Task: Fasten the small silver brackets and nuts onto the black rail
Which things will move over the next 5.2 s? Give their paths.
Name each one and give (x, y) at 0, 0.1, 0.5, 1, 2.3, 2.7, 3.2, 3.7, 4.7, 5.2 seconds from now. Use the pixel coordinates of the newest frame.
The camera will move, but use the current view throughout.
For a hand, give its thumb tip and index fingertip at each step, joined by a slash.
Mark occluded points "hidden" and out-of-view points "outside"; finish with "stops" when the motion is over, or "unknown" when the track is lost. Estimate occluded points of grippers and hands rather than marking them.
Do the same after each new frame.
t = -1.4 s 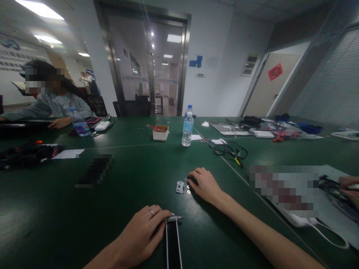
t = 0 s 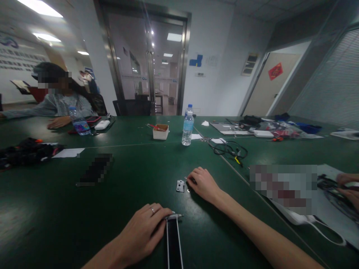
black rail with silver edges: (174, 243) (174, 243) (174, 243) (174, 246) (175, 249) stops
small silver washer: (188, 186) (189, 184) (188, 183) (184, 208) (180, 217) (179, 216) (179, 216) hidden hidden hidden
right hand: (187, 179)/(189, 181) (188, 178)/(189, 180) (189, 182)/(188, 185) (184, 208)/(185, 213) (183, 221)/(182, 218) (183, 221)/(180, 214) (183, 219)/(181, 218) (189, 210)/(185, 204) (200, 186)/(194, 184) (200, 183)/(194, 181)

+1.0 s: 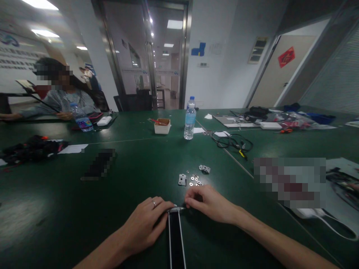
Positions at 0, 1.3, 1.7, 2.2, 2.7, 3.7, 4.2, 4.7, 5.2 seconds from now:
small silver washer: (186, 202) (182, 210) (181, 209) (181, 209) hidden hidden hidden hidden hidden
right hand: (185, 201)/(186, 206) (184, 214)/(183, 211) (185, 214)/(182, 208) (184, 212)/(183, 211) (190, 203)/(187, 198) (202, 180)/(196, 177) (202, 177)/(196, 175) (200, 176)/(196, 173) (196, 177)/(195, 178)

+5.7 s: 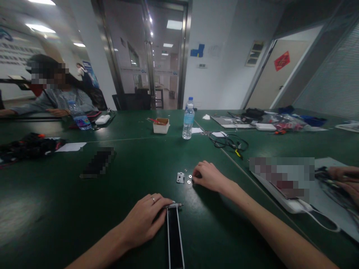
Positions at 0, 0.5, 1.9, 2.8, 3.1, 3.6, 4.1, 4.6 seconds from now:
small silver nut: (193, 179) (195, 179) (182, 205) stops
right hand: (194, 178)/(194, 179) (195, 179)/(196, 180) (185, 210)/(184, 206) (181, 212)/(179, 204) stops

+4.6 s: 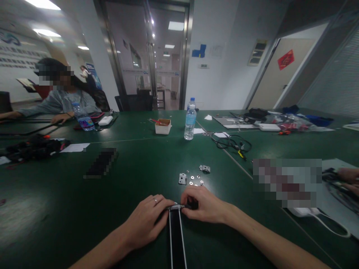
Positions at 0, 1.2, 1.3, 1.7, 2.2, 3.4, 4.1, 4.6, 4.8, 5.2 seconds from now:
small silver washer: hidden hidden hidden (202, 185) (202, 185) (202, 184) (174, 206) (172, 212) (172, 211) (169, 209)
left hand: (166, 214)/(176, 208) (166, 211)/(175, 207) (167, 212)/(174, 207) (165, 211)/(173, 209) (167, 211)/(172, 210) (166, 211)/(171, 211) (168, 214)/(169, 209) (169, 214)/(171, 214) (168, 213)/(171, 213) (164, 212)/(168, 211)
right hand: (184, 213)/(183, 209) (187, 210)/(186, 207) (189, 207)/(188, 202) (208, 172)/(205, 170) (203, 177)/(199, 177) (207, 185)/(201, 184) (177, 204)/(176, 210) (174, 212)/(174, 219) (174, 212)/(176, 219) (190, 204)/(188, 206)

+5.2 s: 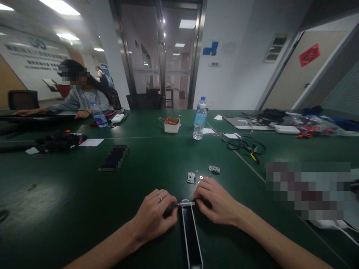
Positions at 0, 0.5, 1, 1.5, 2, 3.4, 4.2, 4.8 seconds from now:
right hand: (199, 201)/(197, 203) (200, 205)/(198, 207) (200, 205)/(201, 208) (201, 206)/(201, 208) (202, 206)/(202, 209) (210, 182)/(207, 181) (196, 189)/(194, 193) (183, 208)/(181, 211)

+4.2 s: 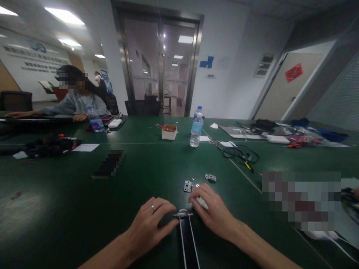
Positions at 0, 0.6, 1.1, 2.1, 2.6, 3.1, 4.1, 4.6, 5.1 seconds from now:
black rail with silver edges: (188, 242) (190, 250) stops
left hand: (176, 218)/(177, 212) (176, 220)/(178, 220) (168, 220)/(172, 219) (172, 220)/(176, 217) (174, 218)/(178, 216) (177, 220)/(178, 217) (171, 220)/(174, 218) (172, 220)/(176, 217) (175, 219)/(179, 215)
right hand: (193, 199)/(191, 202) (180, 219)/(178, 222) (194, 203)/(194, 208) (199, 194)/(198, 195) (200, 200)/(200, 201) (189, 216)/(187, 222) (198, 194)/(196, 195) (197, 188)/(194, 179) (199, 195)/(197, 195)

